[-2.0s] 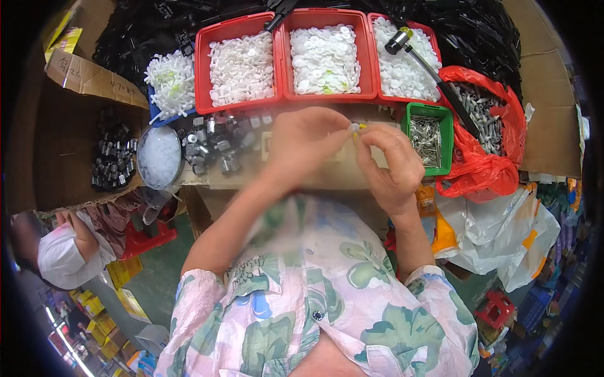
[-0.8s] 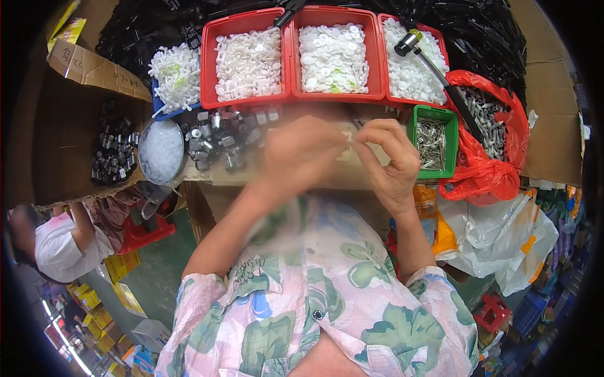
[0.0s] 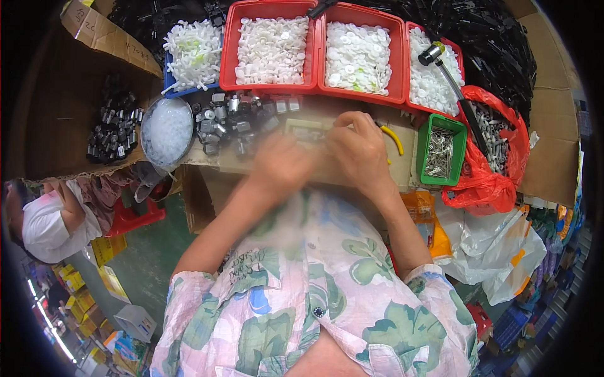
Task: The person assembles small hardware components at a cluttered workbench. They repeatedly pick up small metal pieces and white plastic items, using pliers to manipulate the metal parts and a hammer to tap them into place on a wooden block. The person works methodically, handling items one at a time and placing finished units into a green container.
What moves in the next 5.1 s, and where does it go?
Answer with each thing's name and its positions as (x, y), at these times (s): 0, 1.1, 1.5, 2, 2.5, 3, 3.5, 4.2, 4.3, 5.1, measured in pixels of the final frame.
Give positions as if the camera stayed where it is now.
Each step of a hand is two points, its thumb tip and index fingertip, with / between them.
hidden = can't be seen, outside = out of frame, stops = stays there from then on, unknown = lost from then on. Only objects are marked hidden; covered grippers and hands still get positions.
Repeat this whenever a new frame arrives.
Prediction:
small white plastic gear: hidden hidden hidden (415, 97) (406, 122) (406, 127) (400, 127) (370, 139) (362, 137) (326, 141)
thin metal axle pin: hidden hidden hidden (441, 140) (415, 126) (412, 132) (402, 131) (372, 141) (365, 141) hidden
left hand: (314, 161)/(320, 146) (318, 158)/(321, 148) (405, 96)/(403, 90) (412, 100)/(409, 96) (398, 124)/(398, 117) (395, 129)/(397, 120) (386, 130)/(389, 122) (368, 154)/(369, 129) (358, 155)/(358, 129) (317, 161)/(324, 146)
right hand: (331, 141)/(334, 136) (381, 138)/(384, 131) (430, 148)/(433, 144) (440, 146)/(444, 142) (414, 134)/(422, 131) (410, 139)/(419, 136) (402, 139)/(411, 133) (376, 148)/(378, 140) (368, 147)/(371, 139) (337, 142)/(337, 136)

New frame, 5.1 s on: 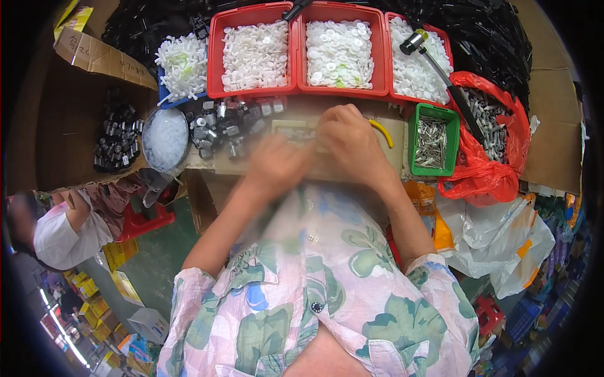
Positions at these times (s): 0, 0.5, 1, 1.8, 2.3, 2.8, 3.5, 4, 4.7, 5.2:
gray metal shaft piece: hidden hidden hidden hidden hidden hidden hidden hidden (351, 128) (333, 133)
small translucent plastic cap: hidden hidden hidden hidden hidden hidden (156, 154) (189, 146) (256, 135) (298, 135)
left hand: (308, 158)/(312, 143) (307, 154)/(312, 142) (278, 130)/(281, 122) (256, 70)/(253, 64) (183, 98)/(180, 94) (176, 141)/(175, 138) (157, 158)/(156, 155) (164, 170)/(163, 167) (251, 142)/(248, 136) (287, 142)/(287, 134)
right hand: (326, 138)/(324, 132) (350, 142)/(345, 130) (491, 146)/(494, 131) (491, 132)/(495, 128) (488, 123)/(490, 117) (499, 123)/(500, 113) (391, 149)/(388, 134) (387, 145)/(387, 133) (353, 133)/(354, 122) (343, 139)/(345, 125)

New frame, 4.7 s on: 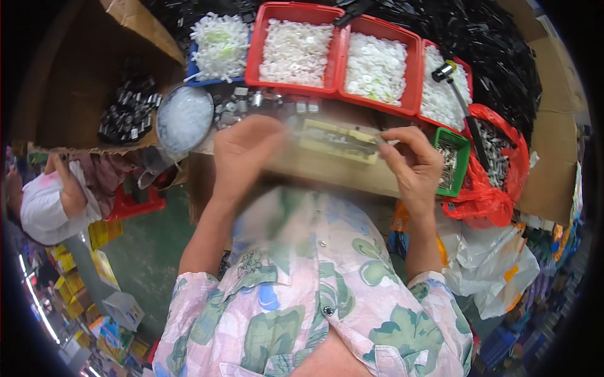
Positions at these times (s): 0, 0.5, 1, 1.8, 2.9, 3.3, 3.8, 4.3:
gray metal shaft piece: (381, 140) (366, 142) (359, 149) (362, 143) hidden hidden hidden hidden
small translucent plastic cap: (289, 131) (330, 138) (342, 143) (347, 139) hidden hidden hidden hidden
black plastic housing cover: hidden hidden hidden hidden hidden hidden (448, 55) (378, 108)
left hand: (283, 137)/(281, 130) (319, 143)/(320, 136) (331, 148)/(332, 141) (338, 149)/(345, 130) (344, 144)/(346, 136) (340, 143)/(344, 133) (337, 142)/(343, 133) (334, 98)/(330, 76)
right hand: (383, 146)/(386, 135) (375, 150)/(379, 136) (369, 159)/(373, 148) (372, 144)/(371, 143) (438, 62)/(449, 60) (444, 42)/(453, 52) (446, 52)/(455, 53) (420, 106)/(415, 105)

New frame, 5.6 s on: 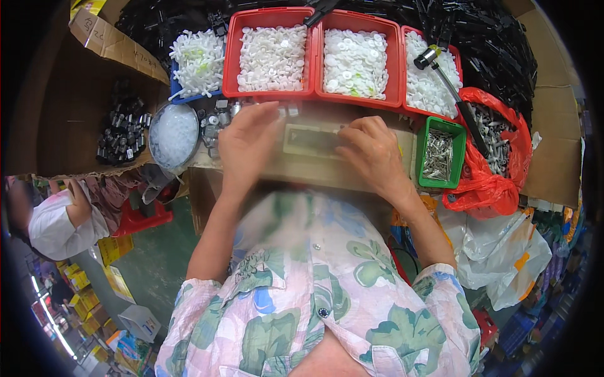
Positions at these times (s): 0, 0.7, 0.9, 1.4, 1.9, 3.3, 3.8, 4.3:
small mallet with black handle: (456, 96) (456, 96) (457, 96) (439, 122) (405, 176) (365, 162) (377, 157) (385, 176)
black plastic housing cover: (316, 140) (339, 145) (339, 144) (338, 144) (340, 143) (327, 140) (336, 143) (333, 143)
left hand: (279, 123)/(275, 103) (323, 167)/(321, 131) (328, 176)/(322, 132) (330, 173)/(324, 131) (334, 170)/(327, 129) (341, 184)/(344, 154) (323, 169)/(322, 147) (316, 163)/(319, 146)
right hand: (342, 151)/(344, 134) (405, 108)/(413, 90) (449, 91)/(455, 84) (437, 123)/(437, 116) (393, 170)/(391, 153) (358, 154)/(351, 130) (370, 149)/(365, 127) (370, 167)/(369, 148)

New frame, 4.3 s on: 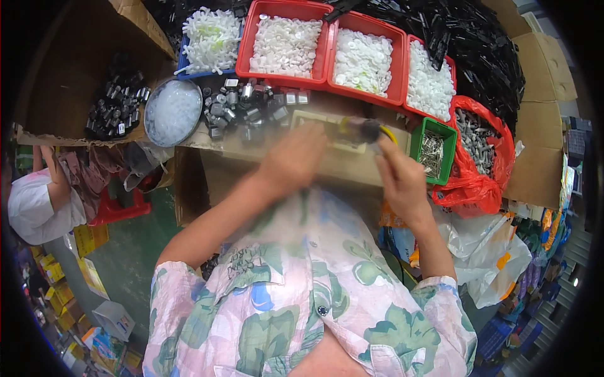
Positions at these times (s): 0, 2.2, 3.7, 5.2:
small mallet with black handle: (389, 165) (457, 121) stops
yellow-handled pliers: (384, 132) (400, 130) (377, 164) (377, 136)
black plastic housing cover: (336, 134) (373, 140) (348, 141) hidden
black plastic gearbox base: hidden (373, 142) (348, 143) hidden
left hand: (317, 152)/(322, 136) (376, 151)/(373, 143) (354, 149)/(354, 156) (249, 150)/(254, 135)
right hand: (372, 158)/(371, 140) (390, 158)/(379, 150) (379, 174)/(380, 170) (351, 42)/(355, 38)

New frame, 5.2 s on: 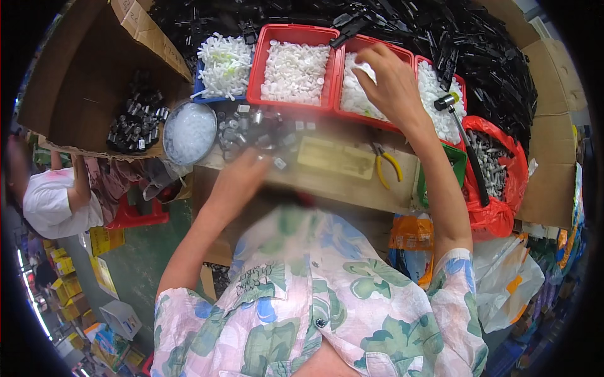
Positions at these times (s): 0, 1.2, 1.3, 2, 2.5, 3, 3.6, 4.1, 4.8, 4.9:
small silver motor: (264, 158) (277, 165) (278, 165) (282, 166) (289, 168) (294, 159) (273, 161) (276, 160) (298, 165) (304, 166)
black plastic housing half: hidden hidden hidden outside (348, 134) (302, 189) (335, 165) (326, 165) (313, 161) (315, 164)
left hand: (261, 173)/(267, 159) (273, 184)/(278, 165) (273, 183)/(279, 163) (271, 171)/(281, 154) (278, 171)/(288, 158) (287, 160)/(294, 149) (259, 163)/(269, 150) (274, 167)/(272, 146) (289, 164)/(295, 153) (298, 163)/(303, 154)
right hand: (356, 68)/(360, 63) (409, 36)/(406, 31) (413, 35)/(410, 31) outside (382, 128)/(375, 123) (325, 194)/(324, 187) (350, 176)/(347, 165) (332, 170)/(332, 161) (323, 172)/(315, 153) (319, 175)/(310, 154)

